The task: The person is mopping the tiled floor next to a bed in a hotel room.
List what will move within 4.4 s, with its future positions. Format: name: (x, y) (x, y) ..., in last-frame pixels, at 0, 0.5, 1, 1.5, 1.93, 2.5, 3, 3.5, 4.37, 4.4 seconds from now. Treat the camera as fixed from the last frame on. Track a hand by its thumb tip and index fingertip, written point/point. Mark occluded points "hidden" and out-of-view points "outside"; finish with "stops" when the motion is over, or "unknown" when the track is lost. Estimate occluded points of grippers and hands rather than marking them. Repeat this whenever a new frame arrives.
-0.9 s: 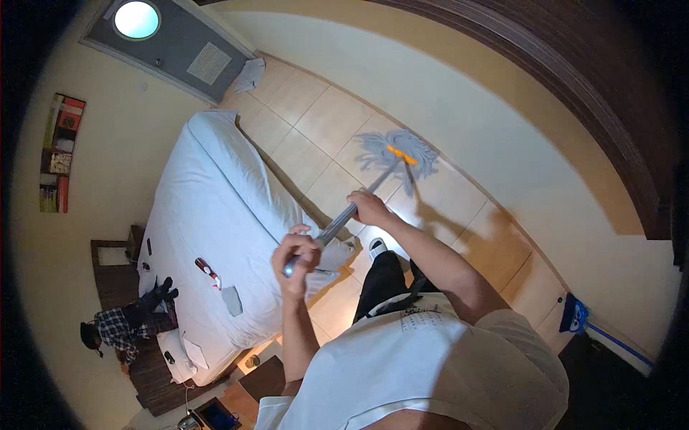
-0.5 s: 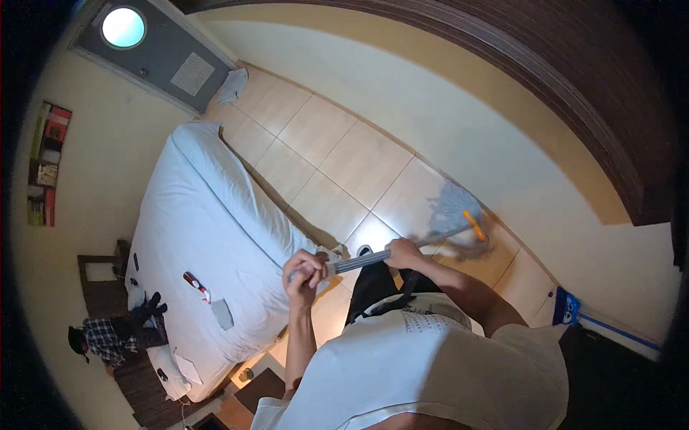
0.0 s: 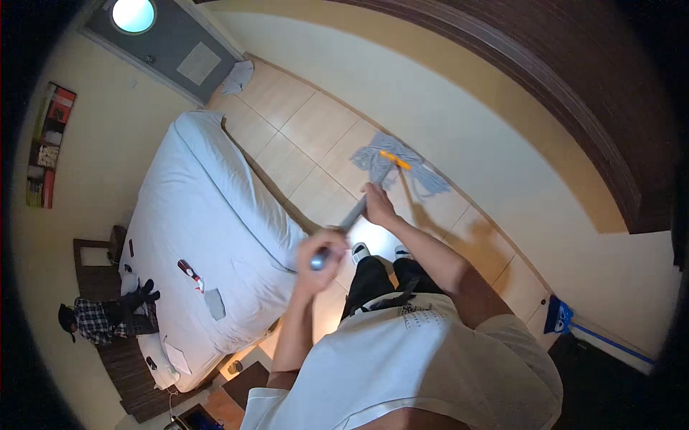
grey string mop with orange clamp: (379, 182) (401, 190) (399, 190) (344, 131) (419, 210) (394, 215) (270, 193) (320, 205) (295, 209) (301, 213)
left hand: (342, 253)/(345, 248) (460, 279)/(470, 270) (387, 238)/(395, 231) (364, 233)/(371, 224) (494, 293)/(505, 280) (422, 297)/(424, 291) (240, 252)/(242, 253) (197, 219)/(204, 219) (196, 243)/(200, 241) (205, 243)/(209, 239)
right hand: (365, 209)/(365, 192) (457, 272)/(455, 273) (460, 289)/(460, 295) (390, 181)/(392, 175) (481, 301)/(476, 294) (401, 252)/(394, 235) (274, 224)/(275, 221) (305, 229)/(311, 225) (298, 233)/(299, 226) (305, 234)/(307, 228)

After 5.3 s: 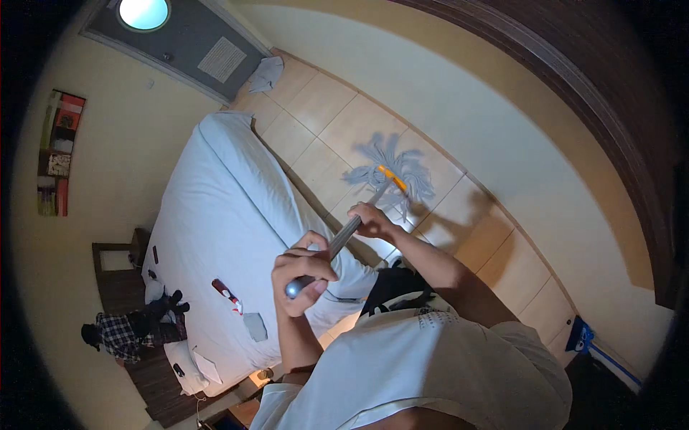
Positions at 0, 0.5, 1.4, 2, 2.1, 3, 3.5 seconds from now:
grey string mop with orange clamp: (372, 200) (440, 211) (414, 176) (477, 244) (452, 230) (444, 229) (327, 155)
left hand: (325, 288)/(330, 277) (332, 206)/(344, 211) (303, 186)/(310, 183) (376, 242)/(382, 243) (335, 246)/(345, 247) (329, 244)/(340, 246) (244, 188)/(252, 189)
right hand: (353, 227)/(356, 223) (400, 225)/(407, 221) (371, 193)/(374, 191) (424, 249)/(429, 249) (398, 241)/(402, 239) (402, 241)/(403, 238) (323, 184)/(325, 182)

